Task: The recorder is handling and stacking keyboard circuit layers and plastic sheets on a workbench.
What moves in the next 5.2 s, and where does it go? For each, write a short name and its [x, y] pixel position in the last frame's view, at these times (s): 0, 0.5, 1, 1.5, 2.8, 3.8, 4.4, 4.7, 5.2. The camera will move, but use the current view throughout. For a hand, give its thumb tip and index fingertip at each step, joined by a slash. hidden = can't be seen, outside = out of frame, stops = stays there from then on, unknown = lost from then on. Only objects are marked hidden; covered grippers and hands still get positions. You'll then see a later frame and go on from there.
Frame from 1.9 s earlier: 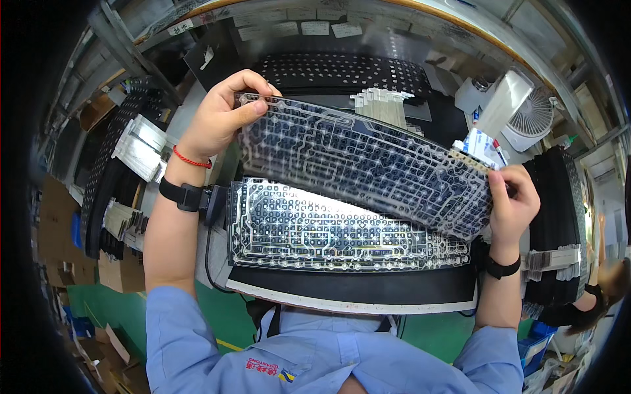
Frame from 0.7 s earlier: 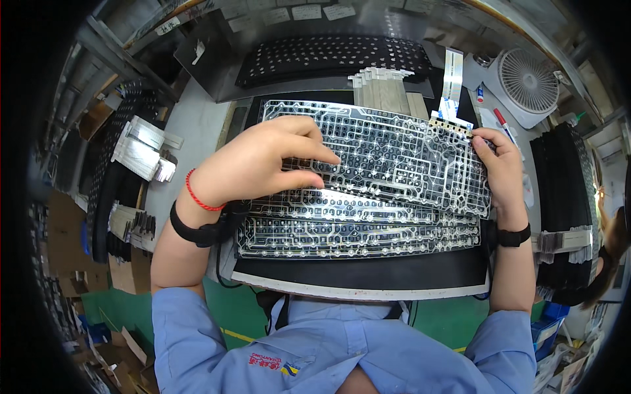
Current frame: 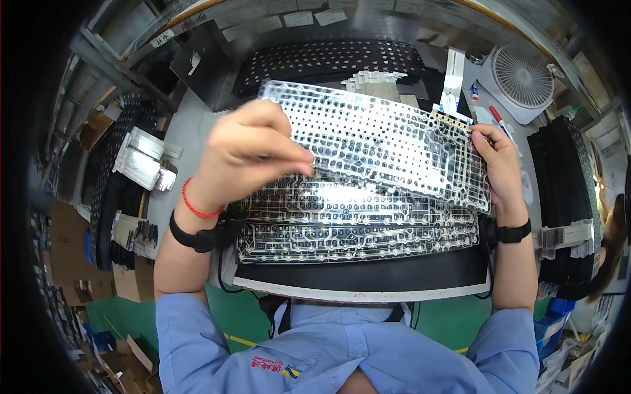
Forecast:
keyboard circuit sheet with black backing: [377, 143] [380, 155] [380, 156] [372, 136] [369, 112] [321, 59] stops
keyboard circuit sheet with black backing: [360, 202] [360, 202] [360, 202] [360, 202] [360, 202] [364, 142] [365, 110] [363, 99] [369, 106]
right hand: [474, 134]/[468, 129] [467, 137]/[461, 132] [468, 136]/[461, 132] [474, 133]/[468, 126] [480, 132]/[483, 113] [479, 131]/[472, 133] [488, 128]/[478, 130] [498, 125]/[488, 123] [481, 134]/[486, 111]

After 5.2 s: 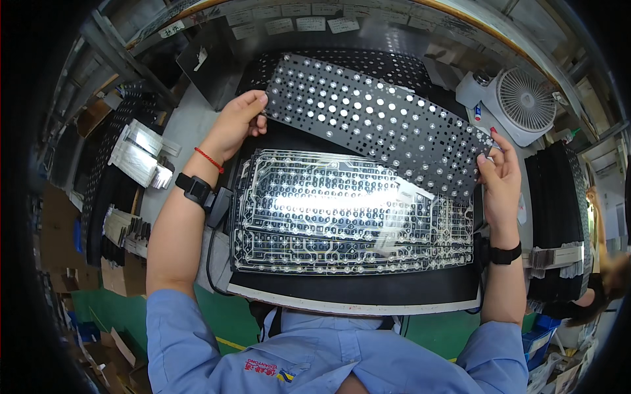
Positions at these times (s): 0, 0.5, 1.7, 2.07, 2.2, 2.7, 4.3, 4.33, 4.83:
keyboard circuit sheet with black backing: [377, 120] [337, 70] [337, 70] [337, 70] [337, 70] hidden hidden hidden hidden
keyboard circuit sheet with black backing: [361, 197] [362, 198] [377, 111] [375, 125] [376, 127] [338, 69] [338, 69] [338, 69] hidden
keyboard circuit sheet with black backing: hidden hidden [361, 196] [361, 196] [361, 196] [361, 196] [376, 120] [376, 129] [369, 107]
left hand: [265, 98]/[270, 102] [247, 89]/[258, 86] [253, 88]/[268, 94] [264, 96]/[272, 99] [265, 99]/[270, 104] [241, 86]/[250, 83] [254, 89]/[265, 91] [255, 89]/[266, 90] [251, 88]/[256, 93]
right hand: [483, 157]/[490, 134] [454, 175]/[456, 168] [494, 149]/[483, 148] [480, 158]/[485, 137] [482, 158]/[486, 136] [460, 171]/[457, 160] [500, 150]/[492, 149] [500, 149]/[492, 148] [485, 155]/[489, 135]

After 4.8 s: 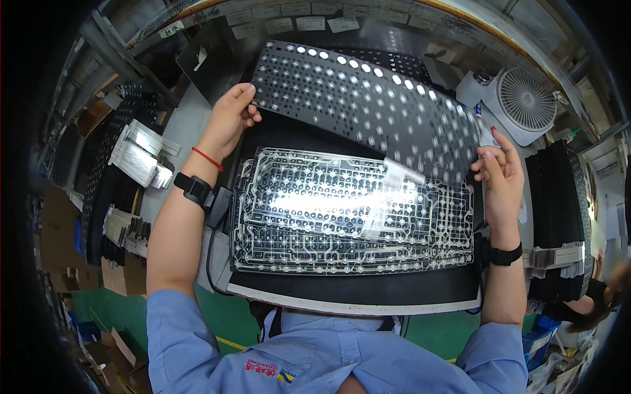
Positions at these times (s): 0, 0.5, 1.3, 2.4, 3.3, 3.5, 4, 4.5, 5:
keyboard circuit sheet with black backing: [369, 106] [338, 67] [338, 67] [338, 67] [338, 67] [338, 67] hidden hidden hidden
keyboard circuit sheet with black backing: [361, 195] [361, 195] [369, 186] [374, 148] [375, 129] [376, 127] [340, 65] stops
keyboard circuit sheet with black backing: hidden hidden hidden [363, 194] [363, 194] [363, 194] [363, 194] [370, 182] [372, 161]
left hand: [251, 88]/[256, 93] [242, 86]/[255, 92] [276, 112]/[289, 113] [275, 108]/[279, 113] [259, 89]/[272, 90] [263, 93]/[274, 95] [239, 83]/[248, 85] [269, 98]/[285, 102] [275, 106]/[288, 109]
right hand: [486, 155]/[490, 134] [458, 172]/[456, 161] [469, 160]/[463, 160] [484, 152]/[476, 148] [499, 148]/[491, 147] [486, 154]/[490, 135] [487, 153]/[485, 139] [466, 164]/[463, 162] [475, 157]/[471, 152]

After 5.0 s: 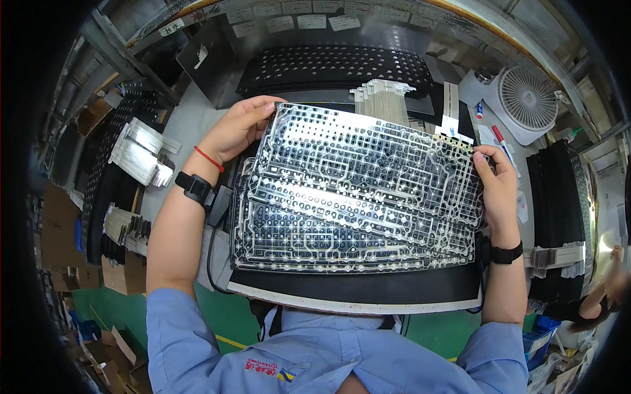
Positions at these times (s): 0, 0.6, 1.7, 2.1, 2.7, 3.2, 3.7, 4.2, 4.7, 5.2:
keyboard circuit sheet with black backing: [373, 160] [368, 134] [382, 123] [382, 123] [340, 65] stops
keyboard circuit sheet with black backing: hidden [362, 193] [362, 193] [362, 193] [362, 193] [369, 184] [372, 167] [374, 116] [367, 116] [378, 112]
left hand: [275, 104]/[288, 107] [264, 96]/[271, 97] [266, 101]/[275, 92] [266, 101]/[275, 95] [242, 85]/[251, 81] [280, 122]/[290, 113] [278, 111]/[289, 110] [266, 99]/[275, 101] stops
right hand: [476, 156]/[473, 151] [484, 150]/[477, 146] [493, 151]/[492, 133] [481, 156]/[479, 138] [481, 153]/[481, 141] [453, 179]/[460, 172] [463, 167]/[467, 164] [489, 148]/[480, 146] [470, 156]/[463, 155] [483, 152]/[477, 148]

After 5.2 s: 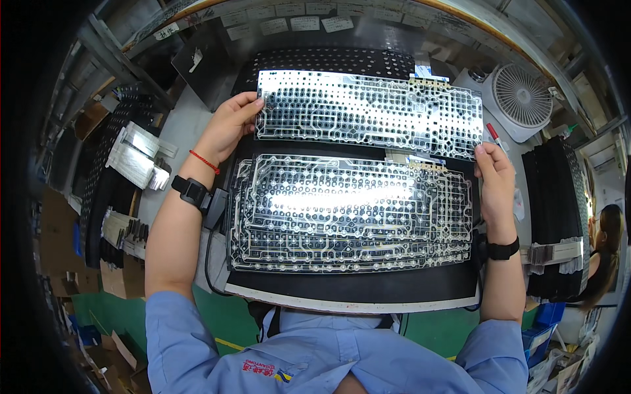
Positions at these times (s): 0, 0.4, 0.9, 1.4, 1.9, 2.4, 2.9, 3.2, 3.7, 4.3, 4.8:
keyboard circuit sheet with black backing: [371, 112] [371, 103] [371, 128] [335, 68] [335, 68] [335, 68] [335, 68] [335, 68] [335, 68] hidden hidden
keyboard circuit sheet with black backing: [359, 197] [359, 197] [359, 197] [359, 197] [362, 195] [372, 159] [368, 127] [371, 115] [375, 120] [332, 68] [332, 68]
keyboard circuit sheet with black backing: hidden hidden hidden hidden hidden hidden [354, 195] [354, 195] [354, 195] [354, 195] [368, 163]
left hand: [262, 101]/[268, 101] [257, 102]/[263, 96] [257, 96]/[268, 94] [238, 85]/[245, 85] [248, 94]/[258, 90] [265, 103]/[279, 114] [259, 97]/[267, 99] [248, 93]/[257, 98] [260, 98]/[267, 99] [236, 87]/[246, 84] [268, 108]/[279, 117]
right hand: [478, 149]/[471, 146] [495, 141]/[484, 138] [484, 149]/[483, 136] [483, 146]/[476, 139] [461, 163]/[456, 154] [481, 148]/[476, 145] [483, 146]/[473, 146] [489, 147]/[479, 148] [482, 150]/[488, 130] [471, 154]/[468, 146] [479, 150]/[473, 150]

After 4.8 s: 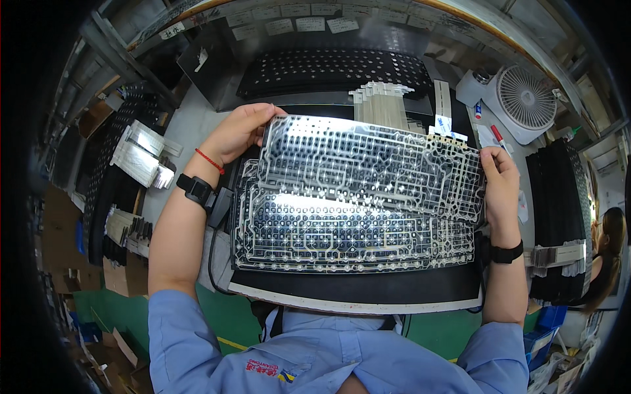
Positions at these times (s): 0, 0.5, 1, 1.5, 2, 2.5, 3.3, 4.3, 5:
keyboard circuit sheet with black backing: [373, 164] [370, 131] [376, 124] [373, 110] [339, 69] stops
keyboard circuit sheet with black backing: [357, 223] [357, 223] [357, 223] [357, 223] [357, 223] [363, 214] [372, 134] stops
left hand: [273, 108]/[284, 117] [267, 94]/[274, 103] [248, 84]/[261, 86] [257, 94]/[263, 98] [246, 92]/[256, 87] [258, 97]/[269, 95] [265, 99]/[271, 103] stops
right hand: [483, 151]/[478, 152] [484, 150]/[476, 151] [498, 147]/[490, 144] [492, 151]/[493, 135] [450, 187]/[450, 172] [457, 172]/[457, 172] [483, 151]/[474, 151] [465, 161]/[470, 146] [468, 158]/[473, 142]

